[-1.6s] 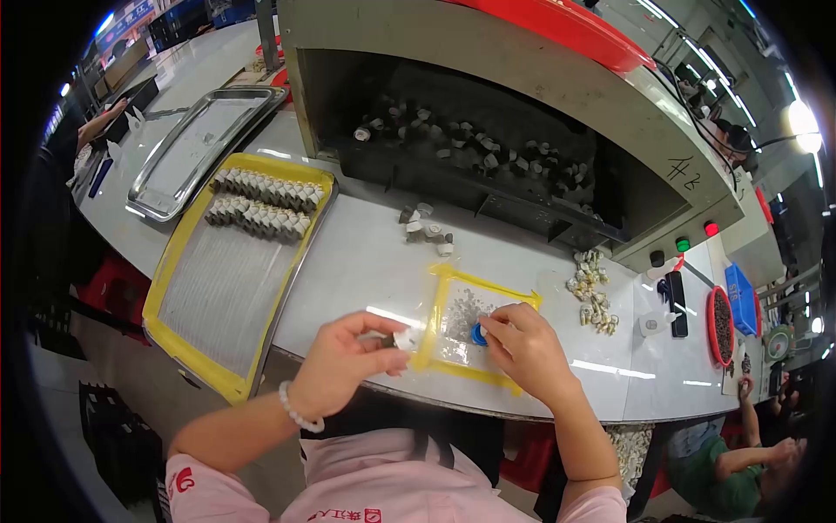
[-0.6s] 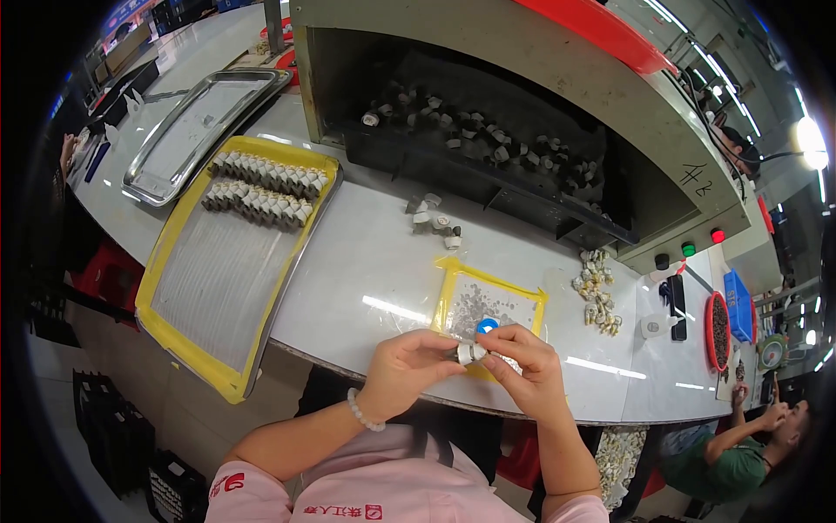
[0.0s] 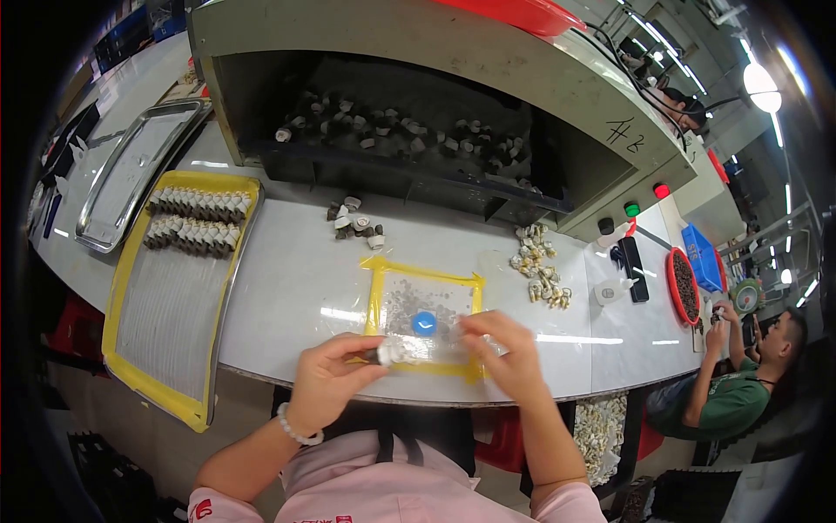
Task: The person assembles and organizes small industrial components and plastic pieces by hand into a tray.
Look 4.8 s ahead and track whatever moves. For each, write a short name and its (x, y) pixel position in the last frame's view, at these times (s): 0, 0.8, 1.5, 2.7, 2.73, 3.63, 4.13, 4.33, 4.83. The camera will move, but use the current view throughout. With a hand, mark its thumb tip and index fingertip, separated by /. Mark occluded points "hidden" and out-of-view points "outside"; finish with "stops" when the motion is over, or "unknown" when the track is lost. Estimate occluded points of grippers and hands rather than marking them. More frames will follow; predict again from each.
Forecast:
white and dark grey figurine body: (381, 354) (145, 238) (147, 233) hidden hidden hidden hidden hidden hidden
small white and gold figurine head: (397, 352) (151, 229) (152, 222) hidden hidden hidden hidden hidden hidden
white and dark grey figurine body: hidden hidden hidden (333, 302) (333, 302) (389, 352) (394, 357) (394, 366) (200, 274)
small white and gold figurine head: hidden (512, 303) (509, 311) (423, 323) (424, 323) (406, 351) (404, 356) (410, 365) (210, 260)
left hand: (380, 373)/(381, 340) (146, 248)/(143, 232) (147, 247)/(143, 222) (338, 297)/(353, 284) (339, 303)/(352, 289) (379, 348)/(387, 341) (387, 357)/(391, 348) (383, 376)/(381, 358) (212, 285)/(199, 276)
right hand: (463, 349)/(458, 326) (523, 308)/(526, 297) (518, 320)/(522, 303) (437, 334)/(428, 318) (438, 334)/(429, 318) (419, 364)/(414, 341) (412, 369)/(409, 347) (443, 359)/(439, 341) (551, 303)/(549, 283)

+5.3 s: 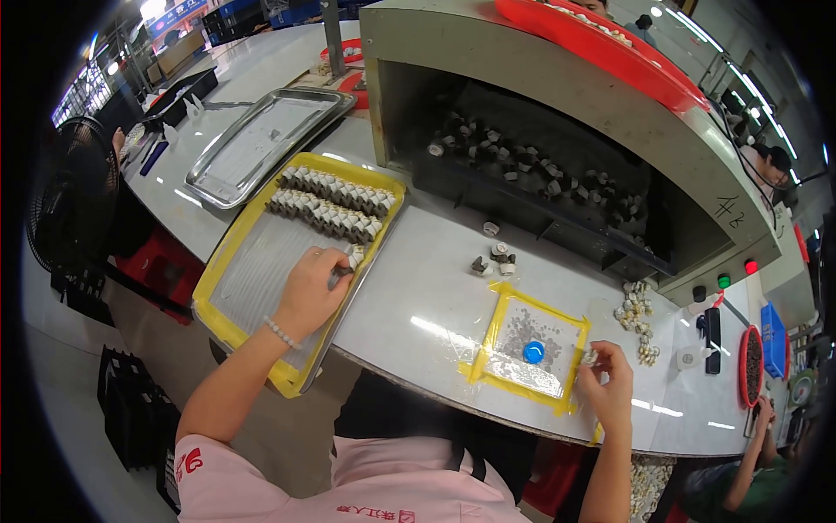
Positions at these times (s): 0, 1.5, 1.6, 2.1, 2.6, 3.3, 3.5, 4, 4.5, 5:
white and dark grey figurine body: hidden (499, 357) (501, 355) (509, 364) (511, 369) (299, 259) (313, 261) (339, 260) stops
small white and gold figurine head: (589, 357) (539, 353) (537, 353) (538, 353) (524, 367) (313, 251) (323, 254) (345, 248) stops
small white and gold figurine head: hidden hidden hidden hidden hidden hidden (634, 356) (596, 359) (582, 365) (566, 373)
left hand: (347, 277)/(341, 267) (492, 358)/(502, 344) (493, 359)/(501, 343) (497, 370)/(504, 354) (496, 374)/(505, 360) (305, 267)/(300, 255) (314, 267)/(311, 257) (334, 277)/(336, 257) (341, 276)/(340, 249) (495, 281)/(492, 252)
right hand: (584, 369)/(594, 348) (544, 362)/(545, 349) (542, 362)/(542, 349) (542, 363)/(543, 346) (525, 378)/(524, 360) (646, 364)/(658, 352) (633, 365)/(638, 352) (601, 370)/(605, 359) (586, 375)/(590, 365) (568, 385)/(572, 372)

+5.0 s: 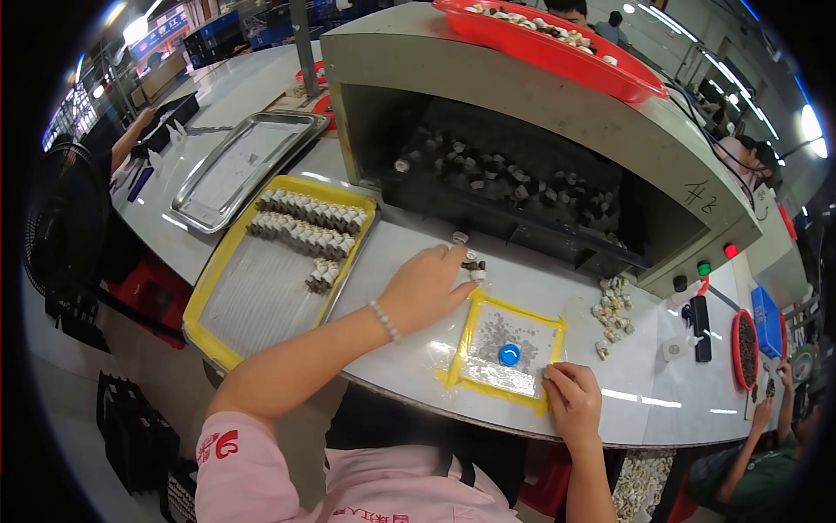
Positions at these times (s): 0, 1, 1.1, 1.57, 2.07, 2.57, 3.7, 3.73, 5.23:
white and dark grey figurine body: hidden (446, 341) (439, 361) (488, 371) (488, 374) (485, 374) (303, 275) stops
small white and gold figurine head: (546, 373) (509, 354) (509, 354) (515, 354) (502, 372) (497, 375) (310, 262) stops
small white and gold figurine head: hidden hidden hidden hidden hidden hidden (592, 347) (591, 346) (509, 353)
left hand: (466, 287)/(462, 260) (444, 361)/(438, 338) (437, 379)/(431, 352) (480, 387)/(477, 368) (480, 391)/(485, 366) (476, 386)/(480, 368) (301, 287)/(302, 272) (298, 287)/(300, 273) (416, 366)/(422, 347)
right hand: (549, 385)/(552, 371) (516, 363)/(511, 348) (515, 363)/(511, 349) (520, 365)/(518, 346) (508, 385)/(504, 362) (499, 384)/(496, 364) (594, 357)/(600, 343) (593, 357)/(599, 343) (515, 364)/(514, 349)

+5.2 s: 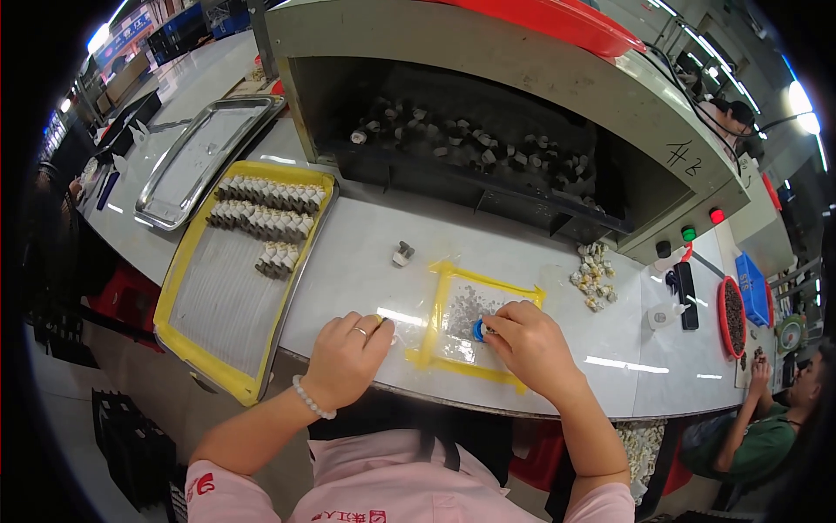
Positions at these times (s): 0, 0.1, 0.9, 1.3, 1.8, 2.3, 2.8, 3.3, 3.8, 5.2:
white and dark grey figurine body: (389, 336) (386, 330) (449, 356) (464, 355) (464, 362) (338, 323) (245, 259) (254, 261) stops
small white and gold figurine head: (485, 328) (484, 327) (491, 327) (482, 350) (474, 358) (351, 314) (255, 249) stops
white and dark grey figurine body: (402, 255) (402, 255) (402, 255) (402, 255) (402, 255) (402, 255) (402, 255) (402, 255) hidden (459, 350)
small white and gold figurine head: hidden hidden hidden hidden hidden hidden (580, 310) (533, 347) (525, 343) (479, 350)
left hand: (386, 348)/(391, 328) (383, 349)/(392, 324) (454, 377)/(448, 347) (469, 376)/(461, 348) (470, 380)/(461, 353) (351, 337)/(335, 312) (250, 270)/(245, 250) (255, 280)/(255, 253) (410, 264)/(412, 244) (449, 366)/(455, 341)
right hand: (492, 339)/(489, 323) (492, 339)/(489, 323) (498, 337)/(497, 320) (487, 363)/(484, 339) (477, 372)/(475, 352) (572, 328)/(577, 312) (579, 316)/(580, 301) (525, 355)/(537, 345) (527, 354)/(527, 335) (478, 364)/(478, 339)

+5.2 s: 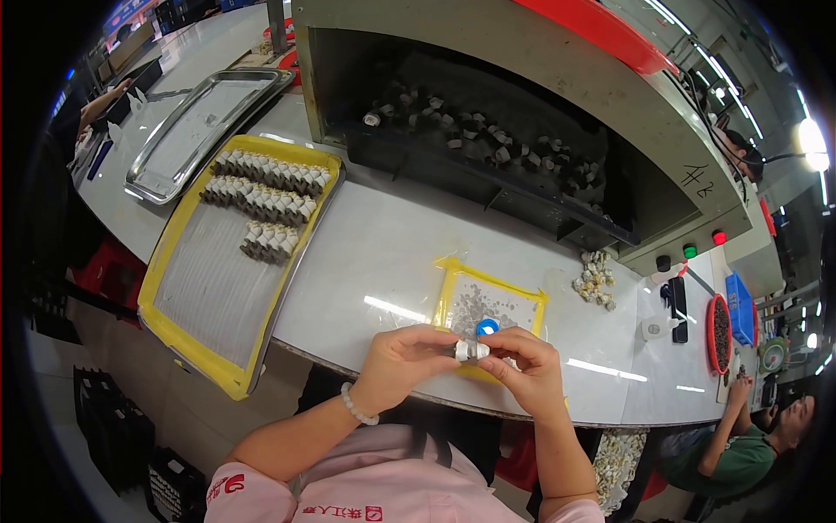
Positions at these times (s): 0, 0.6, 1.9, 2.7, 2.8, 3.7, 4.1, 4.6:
white and dark grey figurine body: (462, 350) (462, 359) (233, 233) hidden hidden hidden hidden hidden
small white and gold figurine head: (481, 350) (475, 358) (243, 220) hidden hidden hidden hidden hidden
handful of white and grey figurine bodies: hidden hidden hidden hidden hidden (492, 149) (500, 155) (499, 172)
left hand: (450, 365)/(457, 340) (452, 371)/(459, 348) (246, 237)/(239, 199) (440, 141)/(440, 100) (443, 143)/(442, 104) (469, 178)/(486, 147) (477, 187)/(493, 145) (465, 193)/(487, 150)
right hand: (480, 365)/(480, 340) (474, 372)/(474, 351) (545, 361)/(547, 348) (537, 187)/(551, 148) (538, 188)/(552, 150) (495, 170)/(495, 135) (500, 180)/(505, 136) (505, 207)/(508, 153)

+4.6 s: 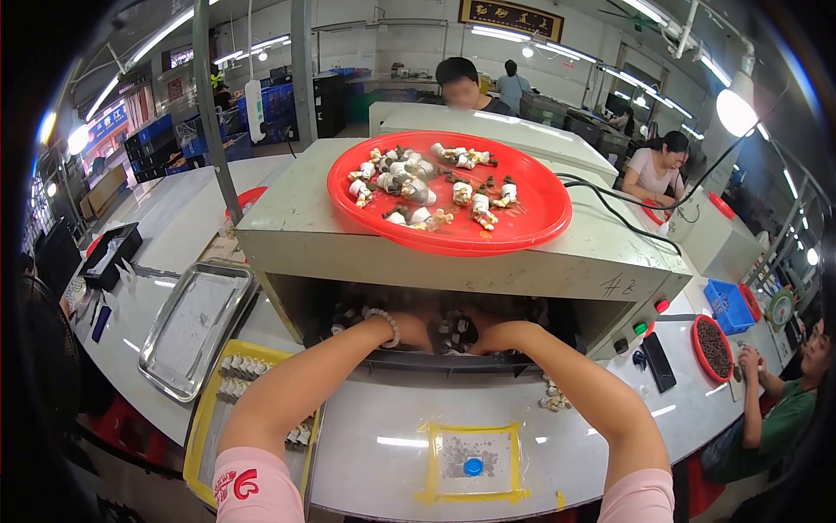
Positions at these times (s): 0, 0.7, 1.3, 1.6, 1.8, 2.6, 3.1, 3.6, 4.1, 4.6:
handful of white and grey figurine bodies: (455, 331) (452, 329) (455, 322) (453, 311) (448, 309) (370, 413) (371, 420) stops
left hand: (430, 360)/(440, 311) (434, 355)/(450, 310) (439, 346)/(449, 308) (440, 327)/(446, 299) (432, 328)/(435, 303) (375, 439)/(364, 395) (363, 418)/(356, 383) (471, 317)/(468, 290) (458, 314)/(466, 290) (458, 309)/(462, 292)
right hand: (466, 360)/(458, 308) (457, 360)/(446, 305) (457, 345)/(451, 306) (452, 330)/(444, 303) (452, 320)/(449, 295) (379, 431)/(370, 398) (479, 361)/(464, 345) (518, 284)/(512, 268) (509, 299)/(509, 282) (504, 309)/(504, 289)

